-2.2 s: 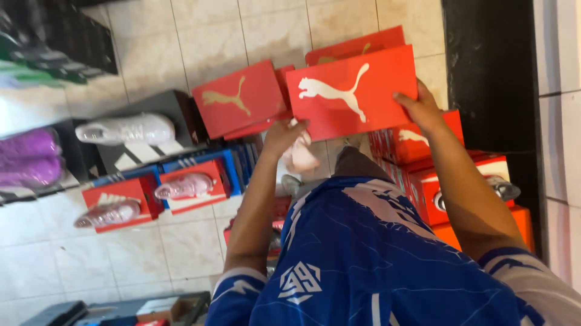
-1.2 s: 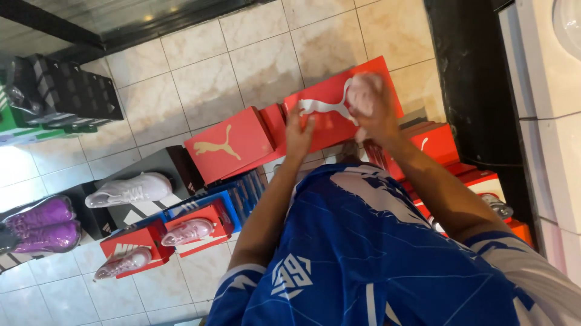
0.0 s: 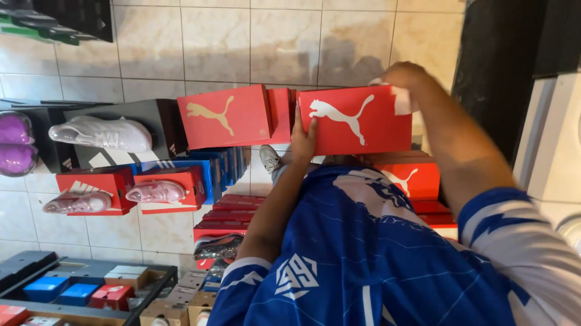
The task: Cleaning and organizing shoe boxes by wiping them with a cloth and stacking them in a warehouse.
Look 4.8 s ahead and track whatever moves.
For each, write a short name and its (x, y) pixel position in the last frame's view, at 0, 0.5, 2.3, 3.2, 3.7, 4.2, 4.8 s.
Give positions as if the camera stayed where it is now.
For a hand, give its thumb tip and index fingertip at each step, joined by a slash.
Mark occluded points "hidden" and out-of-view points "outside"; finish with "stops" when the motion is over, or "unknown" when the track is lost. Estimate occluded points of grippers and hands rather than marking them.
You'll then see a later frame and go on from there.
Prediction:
pale pink cloth: (399, 98) (409, 90) (420, 88) (382, 174) (352, 119) (335, 133) (361, 73)
red shoe box with white Puma logo: (354, 120) (355, 113) (364, 112) (438, 108) (423, 110) (388, 124) (379, 116)
left hand: (314, 118)/(297, 105) (314, 116)/(296, 105) (320, 117)/(310, 107) (393, 111)/(375, 98) (352, 122)/(345, 111) (333, 132)/(324, 132) (358, 86)/(345, 64)
right hand: (374, 80)/(383, 88) (375, 72)/(386, 63) (413, 84)/(429, 67) (386, 150)/(386, 153) (428, 132)/(440, 114) (415, 132)/(446, 99) (417, 80)/(428, 57)

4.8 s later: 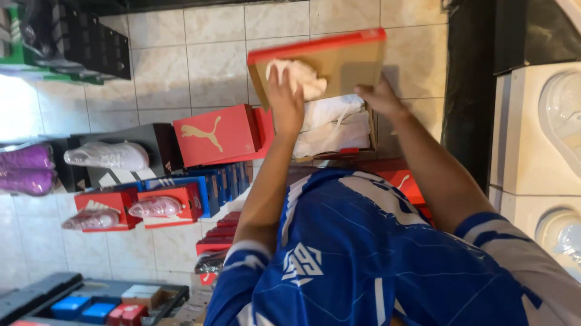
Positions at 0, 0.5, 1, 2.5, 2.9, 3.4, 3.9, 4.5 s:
pale pink cloth: (300, 78) (344, 58) (344, 63) (313, 191) (347, 212) (429, 204) (439, 197) (432, 191)
red shoe box with white Puma logo: (325, 118) (311, 102) (303, 101) (370, 151) (433, 186) (477, 174) (474, 165) (464, 169)
left hand: (299, 90)/(284, 70) (336, 73)/(343, 51) (332, 68)/(338, 51) (329, 165)/(328, 157) (372, 188)/(369, 188) (446, 175)/(434, 173) (448, 169)/(433, 172) (448, 168)/(431, 169)
right hand: (360, 86)/(369, 66) (356, 84)/(359, 67) (349, 90)/(353, 72) (398, 161)/(406, 150) (504, 181)/(486, 181) (529, 165)/(523, 174) (515, 153)/(511, 156) (498, 164)/(495, 166)

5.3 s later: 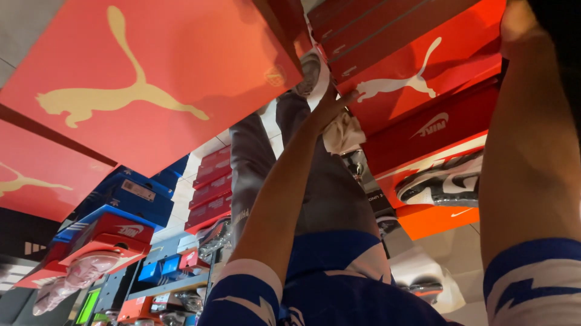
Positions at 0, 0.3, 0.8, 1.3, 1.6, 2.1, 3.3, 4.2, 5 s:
pale pink cloth: (343, 134) (341, 136) (320, 166) (259, 214) (249, 206) (251, 179) (243, 169) (237, 165) (199, 183)
red shoe box with white Puma logo: (416, 71) (412, 69) (449, 84) (430, 170) stops
red shoe box with gold Puma logo: (150, 77) (150, 77) (150, 77) (277, 73) (271, 84) (268, 78) (265, 83) (248, 75) (185, 87)
left hand: (366, 86)/(344, 63) (360, 92)/(346, 72) (328, 128)/(329, 115) (230, 176)/(225, 156) (215, 177)/(213, 152) (224, 147)/(216, 131) (219, 139)/(223, 124) (200, 134)/(196, 111) (156, 162)/(166, 149)
right hand: outside outside (506, 26)/(537, 1) (360, 59)/(392, 29) (325, 88)/(351, 72) (323, 86)/(341, 69) (328, 63)/(341, 52) (312, 54)/(326, 39) (210, 14)/(255, 16)

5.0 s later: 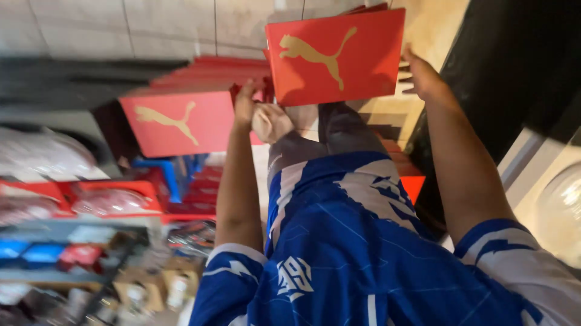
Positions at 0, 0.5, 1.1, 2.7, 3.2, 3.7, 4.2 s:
pale pink cloth: (271, 122) (293, 138) (282, 123) outside (328, 14) (316, 34) (357, 9)
red shoe box with gold Puma logo: (336, 58) (336, 58) (336, 58) (272, 46) (275, 52) (277, 51) (270, 56)
left hand: (257, 86)/(267, 84) (275, 84)/(273, 86) (269, 67)/(272, 75) (219, 50)/(202, 41) (215, 50)/(198, 41) (207, 47)/(196, 34) (211, 55)/(198, 44)
right hand: (407, 43)/(398, 57) outside/(372, 2) outside (254, 9)/(259, 1) outside (281, 65)/(274, 50) (340, 22)/(342, 3)

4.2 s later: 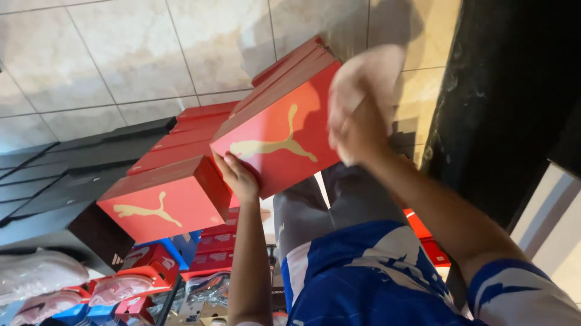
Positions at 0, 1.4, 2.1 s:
pale pink cloth: (365, 91) (234, 192) (265, 200)
red shoe box with gold Puma logo: (281, 134) (303, 112) (305, 126)
left hand: (227, 155)/(211, 145) (219, 193)/(211, 183) (242, 187)/(242, 173)
right hand: (350, 105)/(348, 88) (345, 144)/(358, 127) (328, 124)/(344, 83)

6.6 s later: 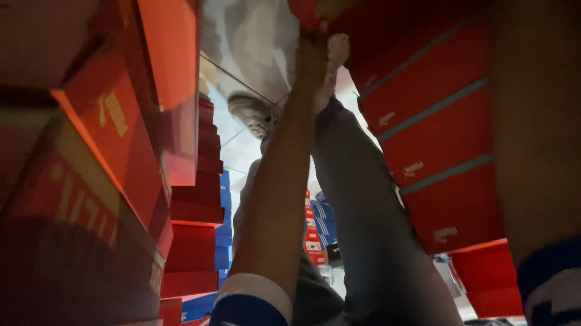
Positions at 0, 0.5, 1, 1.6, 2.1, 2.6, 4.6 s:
pale pink cloth: (332, 65) (305, 117) (4, 31) outside outside outside (77, 86)
red shoe box with gold Puma logo: (350, 14) outside stops
red shoe box with gold Puma logo: (168, 50) (168, 50) outside outside outside outside outside
left hand: (330, 26)/(328, 40) (270, 110)/(284, 105) (58, 158)/(53, 144) (75, 94)/(86, 86) (90, 94)/(81, 86) (94, 98)/(87, 91) (56, 87)/(65, 71)

